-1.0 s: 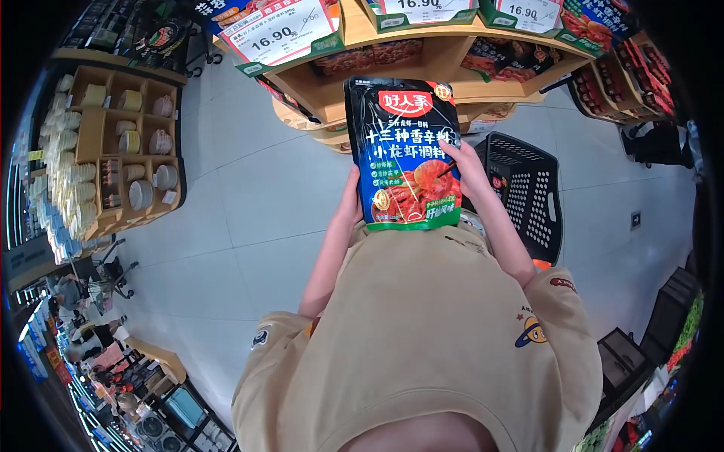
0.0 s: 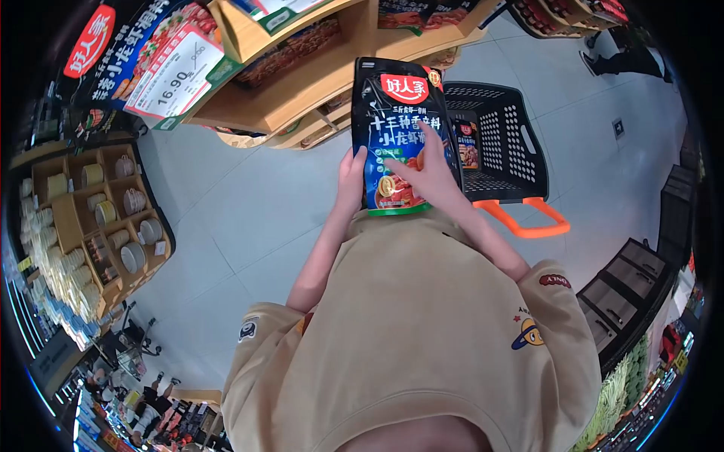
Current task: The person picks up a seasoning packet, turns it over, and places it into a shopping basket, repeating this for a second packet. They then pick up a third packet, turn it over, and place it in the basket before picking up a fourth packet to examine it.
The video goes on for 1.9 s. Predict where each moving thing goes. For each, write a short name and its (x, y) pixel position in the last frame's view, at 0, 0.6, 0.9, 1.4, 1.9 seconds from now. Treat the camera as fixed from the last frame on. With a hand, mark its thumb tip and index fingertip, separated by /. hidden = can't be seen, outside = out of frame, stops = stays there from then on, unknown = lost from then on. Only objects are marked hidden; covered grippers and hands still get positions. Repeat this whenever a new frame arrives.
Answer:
black and blue crayfish seasoning packet: (400, 136) (505, 164) (531, 180) (525, 174) (505, 100)
black and blue crayfish seasoning packet: hidden (478, 140) (477, 119) (511, 130) hidden
left hand: (361, 148)/(373, 148) (460, 129)/(458, 138) (457, 105)/(460, 113) (511, 125)/(511, 141) (494, 95)/(490, 93)
right hand: (394, 165)/(425, 126) (524, 176)/(509, 169) (549, 195)/(541, 186) (543, 195)/(534, 183) (563, 207)/(578, 207)

